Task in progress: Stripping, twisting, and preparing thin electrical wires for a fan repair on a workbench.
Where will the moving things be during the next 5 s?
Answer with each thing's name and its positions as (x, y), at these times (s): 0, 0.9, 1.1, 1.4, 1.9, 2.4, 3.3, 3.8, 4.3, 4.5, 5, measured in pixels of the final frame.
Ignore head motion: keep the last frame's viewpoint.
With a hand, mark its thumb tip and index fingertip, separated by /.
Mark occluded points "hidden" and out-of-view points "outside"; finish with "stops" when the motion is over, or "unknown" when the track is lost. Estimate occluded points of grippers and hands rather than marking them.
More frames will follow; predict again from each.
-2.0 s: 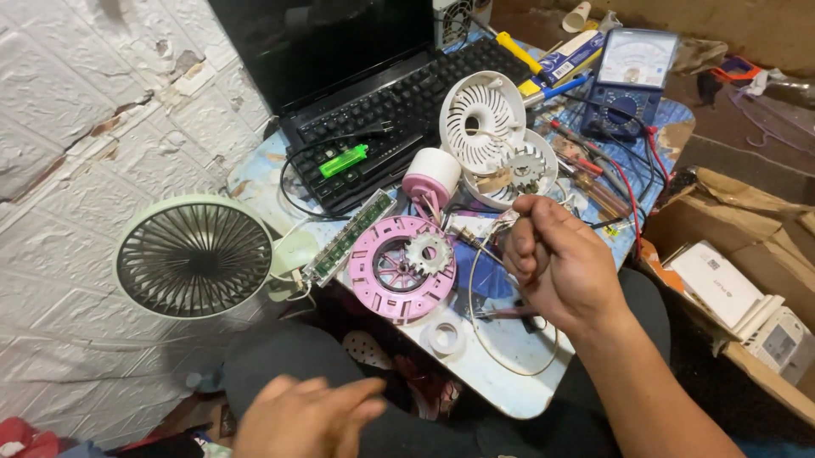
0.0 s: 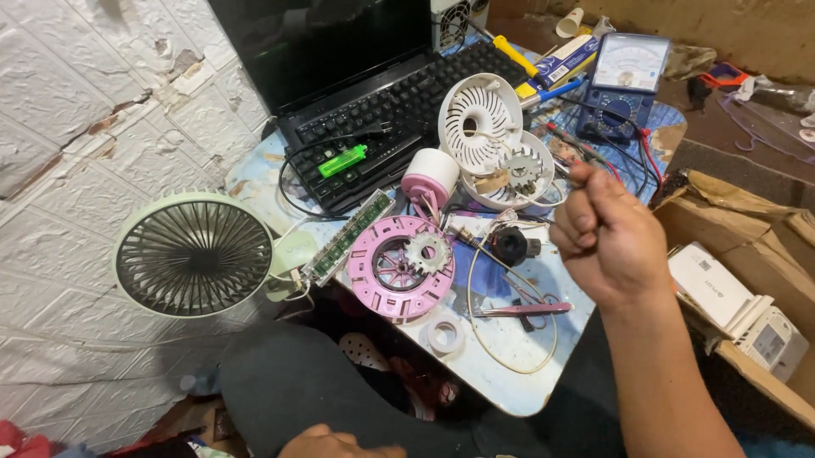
short thin electrical wire: (569, 172) (461, 297) (477, 270) (489, 254) (491, 270) (560, 258) (482, 359) (481, 340) (466, 359) (456, 351) (441, 360)
right hand: (596, 172)/(574, 175) (483, 275)/(456, 288) (501, 258)/(474, 272) (516, 245)/(492, 256) (511, 265)/(490, 276) (581, 259)/(562, 256) (496, 365)/(483, 349) (499, 335)/(487, 328) (475, 377)/(467, 371) (490, 365)/(477, 362) (459, 383)/(451, 354)

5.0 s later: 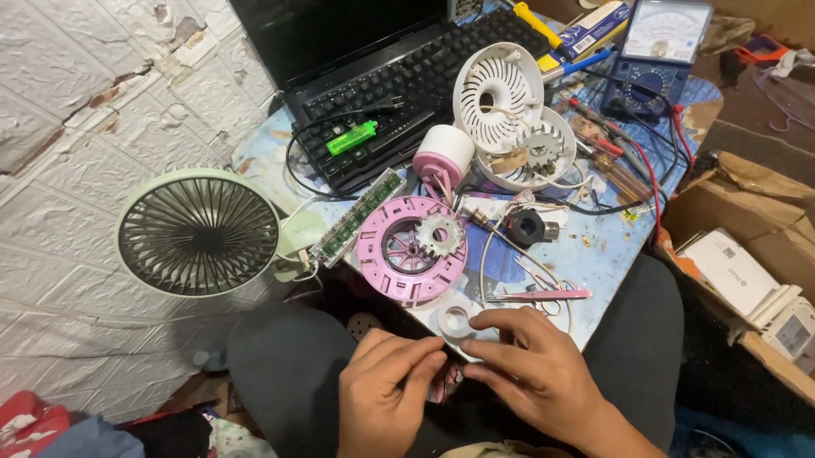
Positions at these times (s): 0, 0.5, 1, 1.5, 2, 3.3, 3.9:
short thin electrical wire: (452, 346) (474, 334) (492, 324) (504, 319) (509, 327) (503, 335) (506, 334)
left hand: (438, 351)/(441, 340) (466, 340)/(468, 329) (488, 327)/(492, 317) (496, 323)/(499, 326) (502, 331)/(497, 341) (494, 336)/(489, 348) (497, 335)/(477, 354)
right hand: (470, 370)/(463, 340) (484, 335)/(478, 326) (490, 327)/(485, 327) (515, 320)/(506, 309) (517, 322)/(510, 325) (512, 329)/(506, 333) (516, 320)/(510, 335)

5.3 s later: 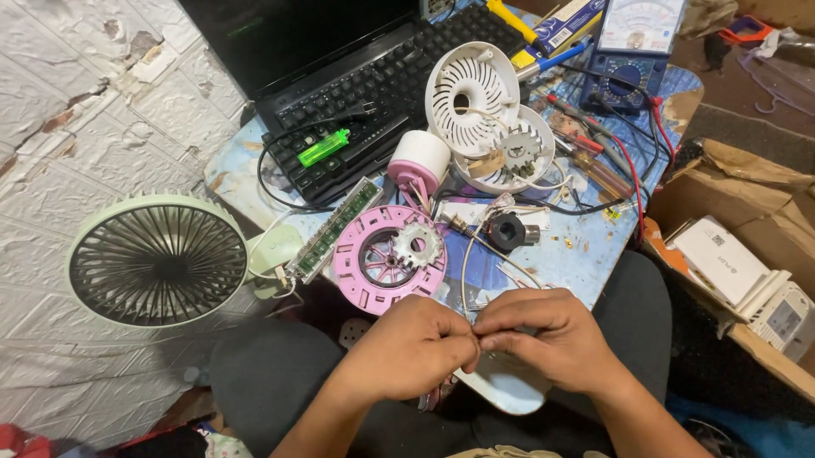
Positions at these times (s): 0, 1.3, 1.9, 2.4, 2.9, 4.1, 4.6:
short thin electrical wire: (478, 338) (481, 327) (487, 335) (486, 336) (465, 320) (482, 314) (489, 321)
small metal cutter blade: hidden hidden hidden hidden (524, 314) (504, 306) (499, 315)
left hand: (467, 350)/(459, 377) (481, 346)/(474, 329) (480, 333)/(481, 336) (477, 334)/(478, 339) (456, 320)/(460, 322) (466, 316)/(469, 323) (474, 321)/(475, 326)
right hand: (483, 342)/(476, 335) (493, 324)/(488, 328) (493, 334)/(490, 332) (493, 335)/(485, 328) (547, 273)/(538, 274) (510, 316)/(507, 296) (518, 312)/(508, 307)

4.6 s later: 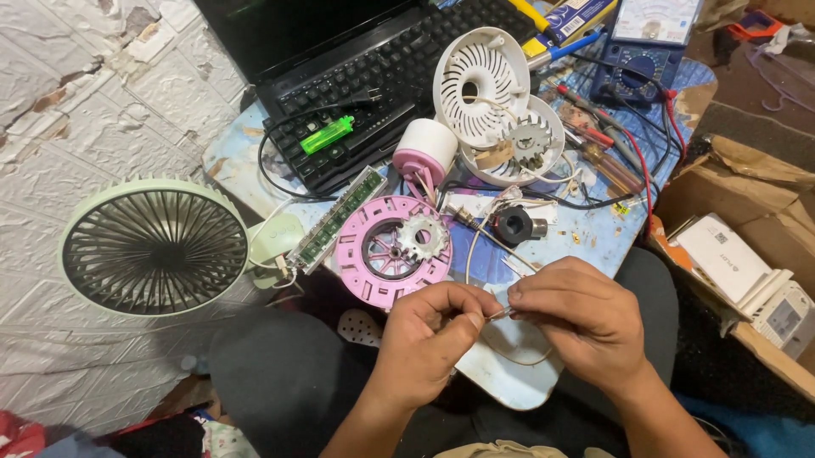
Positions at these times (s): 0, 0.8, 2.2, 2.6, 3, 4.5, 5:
left hand: (478, 317)/(479, 322) (479, 319)/(483, 325) (482, 321)/(485, 329) (478, 319)/(482, 326) (472, 320)/(481, 326) (490, 324)/(491, 329) (492, 328)/(493, 332)
right hand: (524, 309)/(513, 303) (523, 309)/(512, 305) (528, 311)/(513, 307) (530, 312)/(513, 304) (529, 314)/(512, 303) (531, 325)/(513, 304) (529, 326)/(511, 312)

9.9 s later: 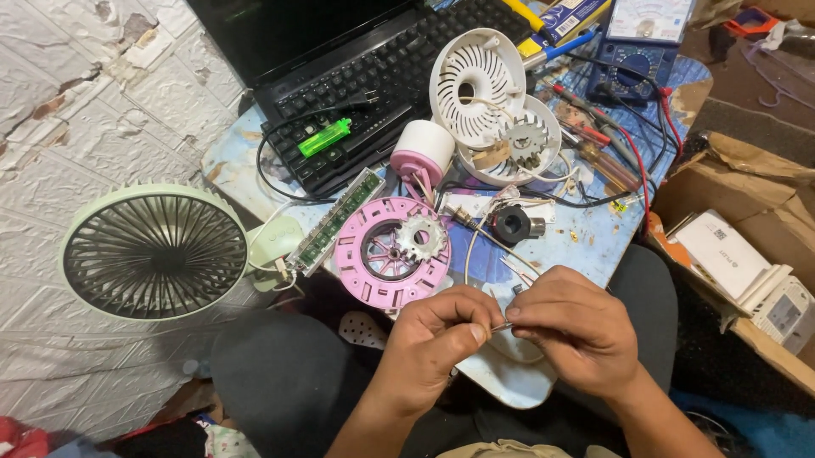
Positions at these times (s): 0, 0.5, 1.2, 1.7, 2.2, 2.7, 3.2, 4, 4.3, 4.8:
left hand: (487, 329)/(488, 336) (486, 329)/(488, 336) (472, 322)/(481, 328) (475, 322)/(483, 330) (476, 321)/(481, 329) (473, 323)/(482, 329) (475, 323)/(483, 330) (480, 325)/(486, 331) stops

